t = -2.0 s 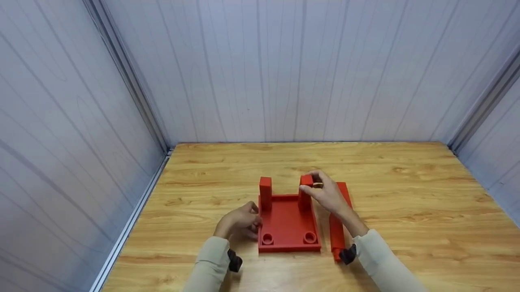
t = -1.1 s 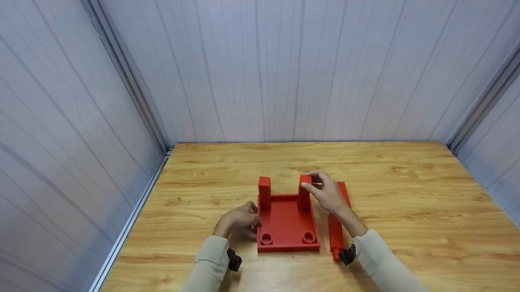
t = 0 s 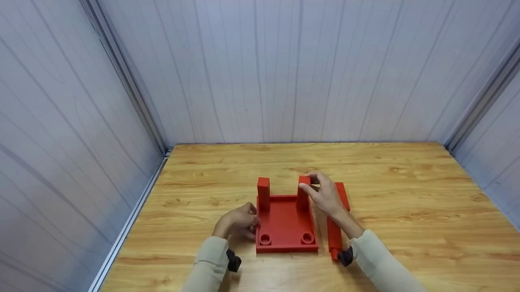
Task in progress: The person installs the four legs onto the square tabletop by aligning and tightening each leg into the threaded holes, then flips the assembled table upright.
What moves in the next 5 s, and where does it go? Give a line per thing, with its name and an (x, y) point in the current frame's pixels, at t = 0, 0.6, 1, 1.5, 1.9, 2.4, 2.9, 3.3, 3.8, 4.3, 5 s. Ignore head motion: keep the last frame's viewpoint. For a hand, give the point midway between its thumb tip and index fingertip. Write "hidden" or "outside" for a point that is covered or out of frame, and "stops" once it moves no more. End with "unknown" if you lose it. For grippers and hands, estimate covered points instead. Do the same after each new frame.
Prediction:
right hand: (300, 180) (300, 180) (309, 174) (322, 171) (328, 173) (336, 174) (342, 179) (340, 185) (337, 191) (340, 190) (348, 182)

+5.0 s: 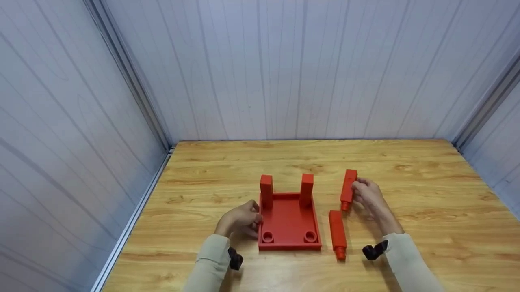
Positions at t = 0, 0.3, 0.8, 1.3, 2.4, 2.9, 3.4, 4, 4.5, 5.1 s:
red square table leg: (348, 190) (349, 184) (348, 178) (347, 174) (313, 185) (295, 197) (283, 207) (272, 220) (268, 224) (266, 227)
right hand: (352, 180) (350, 175) (351, 168) (350, 164) (315, 177) (296, 190) (284, 201) (274, 214) (270, 218) (267, 223)

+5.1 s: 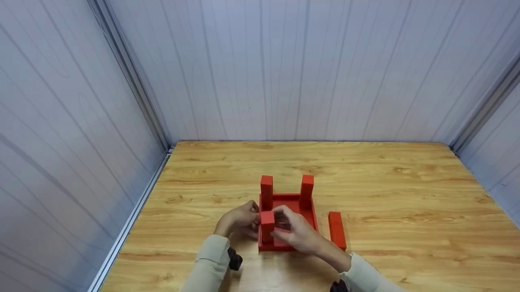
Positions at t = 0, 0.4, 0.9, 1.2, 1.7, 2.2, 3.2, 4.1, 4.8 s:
right hand: (267, 223) (266, 224) (265, 220) (266, 214) (265, 215) (263, 216) (262, 212) (262, 214) (260, 218)

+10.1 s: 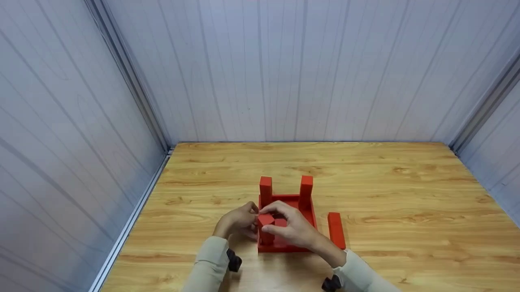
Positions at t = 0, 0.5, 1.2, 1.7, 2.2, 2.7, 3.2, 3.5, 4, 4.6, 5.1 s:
right hand: (259, 219) (259, 218) (260, 218) (260, 217) (260, 218) (261, 218) (261, 217) (265, 215) (290, 200) (315, 196) (329, 199)

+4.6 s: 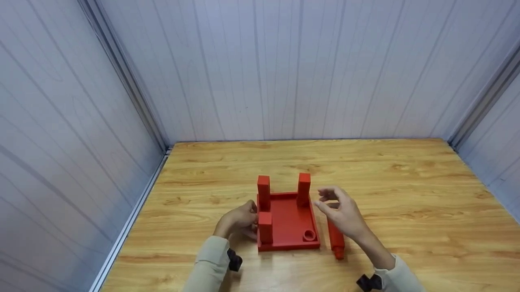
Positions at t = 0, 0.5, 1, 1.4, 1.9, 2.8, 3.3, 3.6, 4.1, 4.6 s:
red square table leg: (336, 234) (336, 234) (336, 234) (336, 234) (336, 234) (335, 232) (333, 221) (332, 215) (321, 213) (312, 217)
right hand: (314, 195) (328, 197) (333, 207) (332, 214) (329, 218) (330, 215) (331, 204) (330, 199) (322, 200) (315, 205)

